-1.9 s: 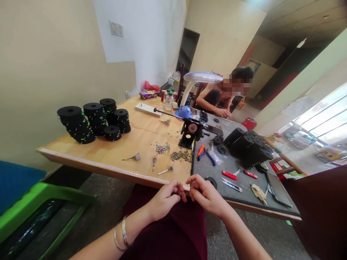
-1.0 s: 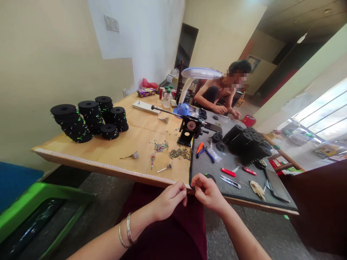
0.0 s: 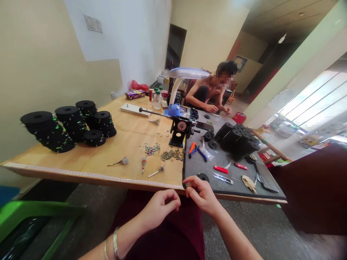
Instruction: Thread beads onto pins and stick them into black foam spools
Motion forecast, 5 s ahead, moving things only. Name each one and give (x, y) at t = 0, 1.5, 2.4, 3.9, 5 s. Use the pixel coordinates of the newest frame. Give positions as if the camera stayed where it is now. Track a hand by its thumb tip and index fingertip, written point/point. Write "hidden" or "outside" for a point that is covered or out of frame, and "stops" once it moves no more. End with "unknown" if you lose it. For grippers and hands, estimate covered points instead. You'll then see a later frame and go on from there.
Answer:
black foam spool: (203, 178) (177, 186) (178, 184) hidden (180, 197)
left hand: (181, 202)/(178, 209) (179, 197)/(174, 178) (179, 189)/(176, 176) (182, 201)/(179, 203) (181, 201)/(179, 197)
right hand: (191, 186)/(187, 183) (184, 197)/(176, 201) (179, 200)/(179, 209) (183, 204)/(182, 209) (181, 204)/(180, 202)

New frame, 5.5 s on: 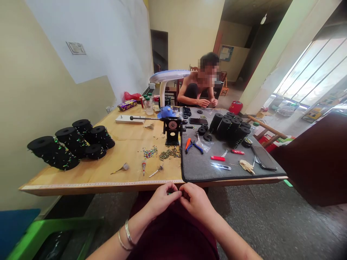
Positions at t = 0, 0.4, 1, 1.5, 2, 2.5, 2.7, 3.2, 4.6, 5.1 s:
black foam spool: (176, 192) (176, 198) (176, 197) (176, 196) (177, 196) (177, 198) (178, 197) (178, 196) (176, 198) (175, 203)
left hand: (182, 193)/(178, 193) (177, 194)/(174, 197) (174, 192)/(176, 192) (175, 192)/(176, 190) (177, 195)/(177, 189) (173, 199)/(177, 189) (173, 200)/(176, 187) (179, 198)/(179, 189) (178, 201)/(180, 194) (173, 202)/(173, 194)
right hand: (182, 197)/(179, 196) (185, 194)/(183, 198) (182, 197)/(177, 195) (187, 191)/(186, 197) (182, 191)/(180, 195) (185, 188)/(183, 194) (185, 187)/(184, 193) (183, 190)/(180, 194) (181, 195)/(178, 200) (185, 189)/(183, 195)

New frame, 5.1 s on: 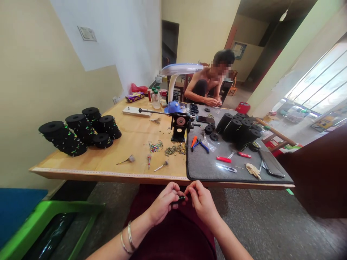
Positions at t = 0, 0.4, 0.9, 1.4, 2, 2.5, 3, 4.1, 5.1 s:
black foam spool: (179, 200) (170, 198) (155, 196) (150, 194) (152, 191) (158, 194) (157, 196) (157, 197) (161, 195)
left hand: (178, 199)/(178, 191) (171, 196)/(169, 190) (155, 193)/(154, 188) (150, 193)/(150, 187) (151, 194)/(149, 188) (160, 197)/(157, 191) (159, 199)/(157, 190) (160, 200)/(159, 190) (160, 194)/(157, 189)
right hand: (190, 187)/(188, 193) (190, 174)/(189, 175) (169, 156)/(168, 156) (162, 150)/(160, 151) (166, 174)/(167, 179) (166, 190)/(165, 195) (166, 191)/(165, 196) (166, 192)/(166, 196) (166, 192)/(167, 199)

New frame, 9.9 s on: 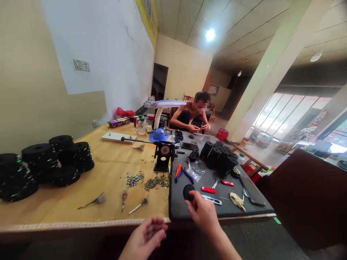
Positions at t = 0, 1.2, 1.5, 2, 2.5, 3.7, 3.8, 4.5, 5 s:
black foam spool: (189, 192) (169, 249) (194, 215) (193, 205) stops
left hand: (165, 228)/(166, 221) (141, 227)/(143, 229) (124, 241)/(127, 242) (130, 253)/outside outside (155, 232)/(155, 235) (155, 230)/(154, 238) (150, 229)/(147, 238) (151, 242)/(149, 255)
right hand: (188, 200)/(188, 194) (167, 247)/(168, 248) (193, 211)/(194, 210) (183, 213)/(184, 211) (154, 225)/(153, 233) (150, 244)/outside (150, 250)/outside outside (149, 244)/(145, 235)

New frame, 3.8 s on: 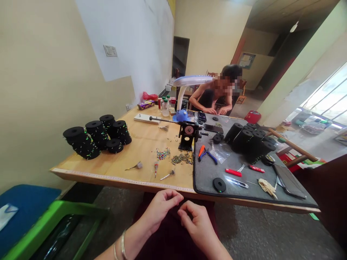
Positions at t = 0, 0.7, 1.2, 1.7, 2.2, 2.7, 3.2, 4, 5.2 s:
bundle of wire pins with orange beads: (156, 169) (156, 169) (156, 169) (156, 169) (157, 165) (168, 211) (171, 214) (165, 216) (167, 220)
left hand: (184, 197)/(182, 202) (179, 195)/(177, 201) (181, 205)/(179, 213) (159, 175)/(159, 176) (155, 167)/(155, 160) (174, 214)/(173, 214) (177, 216)/(172, 222) (175, 218)/(170, 222) (173, 221)/(171, 227)
right hand: (180, 210)/(181, 221) (184, 230)/(183, 239) (179, 205)/(175, 198) (181, 206)/(184, 215) (183, 205)/(184, 213) (177, 210)/(179, 218) (173, 212)/(176, 219) (174, 215)/(177, 224) (173, 217)/(176, 225)

